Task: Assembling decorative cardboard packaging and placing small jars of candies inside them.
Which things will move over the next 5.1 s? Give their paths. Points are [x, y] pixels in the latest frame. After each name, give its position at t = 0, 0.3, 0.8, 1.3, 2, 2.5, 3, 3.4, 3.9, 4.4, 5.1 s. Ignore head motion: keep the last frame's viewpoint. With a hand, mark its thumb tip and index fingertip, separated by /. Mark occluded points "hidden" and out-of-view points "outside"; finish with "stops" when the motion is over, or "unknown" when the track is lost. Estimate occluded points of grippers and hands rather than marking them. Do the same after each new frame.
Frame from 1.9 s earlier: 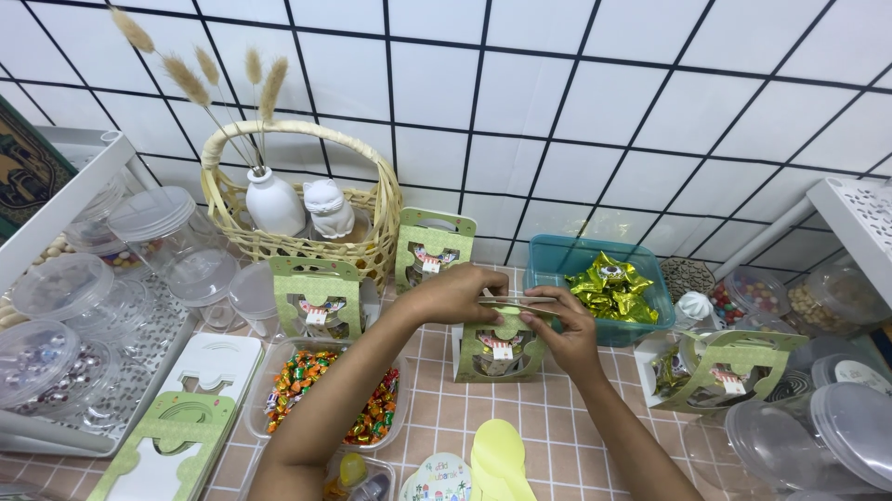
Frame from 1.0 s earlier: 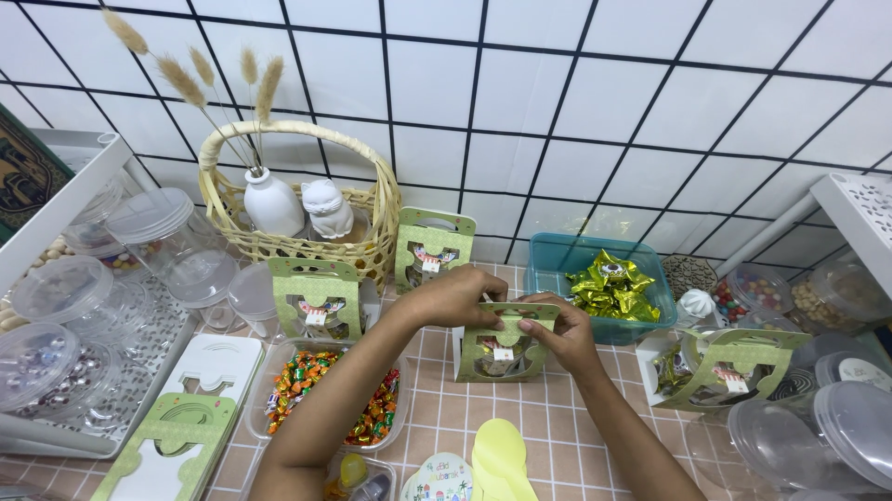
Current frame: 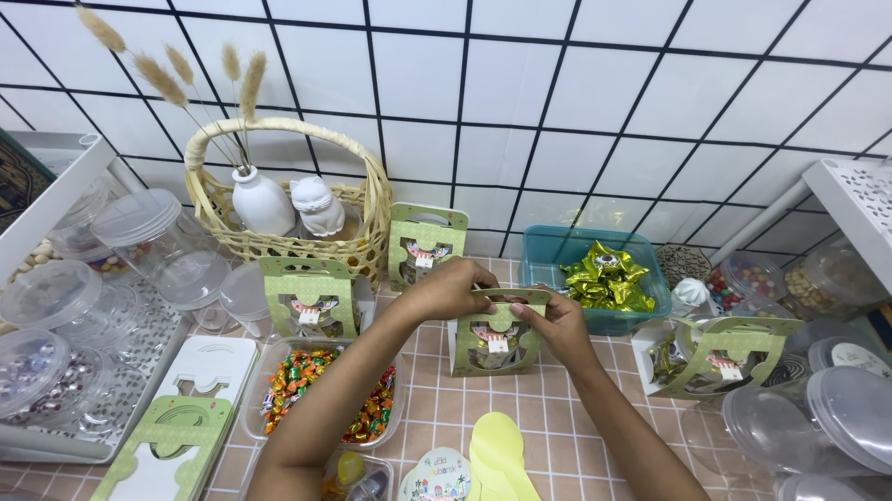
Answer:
green cardboard gift box with window: [498, 334] [497, 333] [497, 334] [491, 328] [466, 309] [517, 280] [512, 265] [508, 263] [498, 259] stops
teal tub of gold-wrapped candies: [595, 280] [595, 280] [595, 280] [595, 279] [589, 357] [581, 390] stops
left hand: [489, 309]/[497, 304] [489, 310]/[497, 303] [491, 311]/[498, 300] [496, 295]/[502, 291] [484, 265]/[486, 261] [530, 245]/[536, 242] [442, 259]/[495, 200] [440, 252]/[474, 207] [447, 279]/[467, 211] [489, 275]/[487, 215] [474, 208]/[482, 204]
right hand: [512, 311]/[512, 305] [510, 311]/[510, 305] [512, 309]/[511, 302] [549, 312]/[551, 281] [580, 432]/[576, 436] [562, 280]/[580, 244] [528, 278]/[534, 251] [522, 290]/[525, 250] [508, 282]/[513, 242] [528, 233]/[536, 223] [540, 219]/[533, 228]

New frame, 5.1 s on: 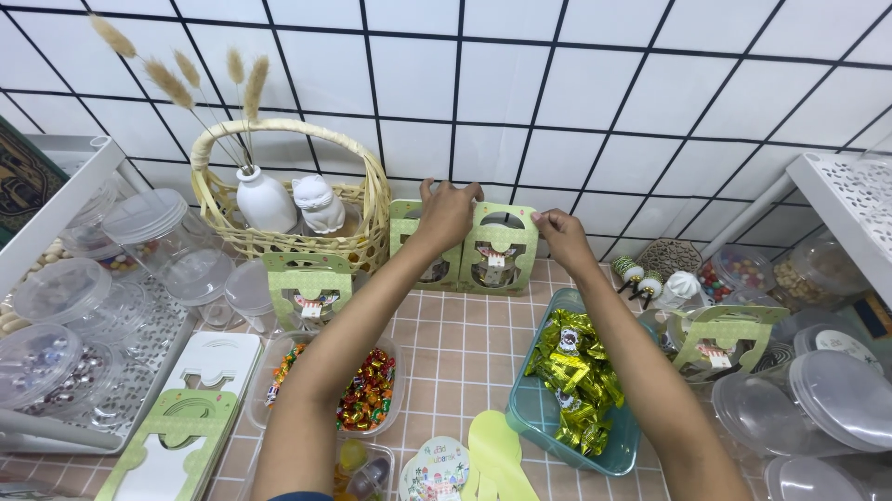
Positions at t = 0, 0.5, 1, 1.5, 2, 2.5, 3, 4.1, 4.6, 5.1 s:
green cardboard gift box with window: [499, 250] [498, 253] [499, 251] [497, 253] [499, 252] [499, 251] [498, 251] [524, 252] [572, 262] [612, 261]
left hand: [471, 206]/[478, 203] [479, 247]/[476, 208] [478, 241]/[478, 206] [477, 226]/[477, 212] [476, 226]/[477, 211] [476, 215]/[479, 206] [470, 218]/[481, 209] [505, 213]/[510, 205] [570, 250]/[534, 223] [604, 261]/[573, 230]
right hand: [535, 217]/[528, 225] [533, 218]/[539, 199] [525, 241]/[525, 205] [527, 237]/[529, 224] [530, 231]/[532, 227] [536, 223]/[531, 217] [533, 232]/[532, 222] [569, 220]/[566, 210] [604, 233]/[601, 228] [646, 229]/[644, 225]

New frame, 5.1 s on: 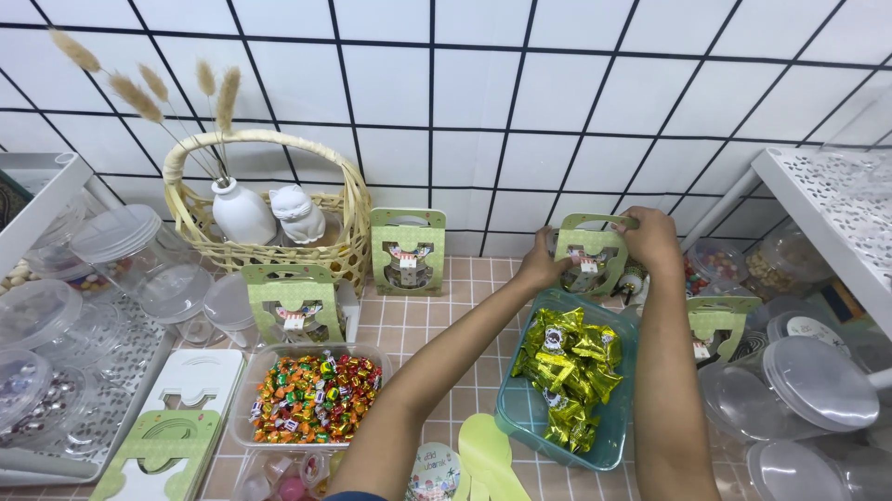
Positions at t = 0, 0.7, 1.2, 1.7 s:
left hand: [582, 257]/[552, 228] [597, 248]/[566, 213] [710, 379]/[727, 337] [784, 429]/[775, 303]
right hand: [621, 225]/[620, 220] [648, 222]/[651, 210] [764, 309]/[766, 298] [858, 346]/[867, 337]

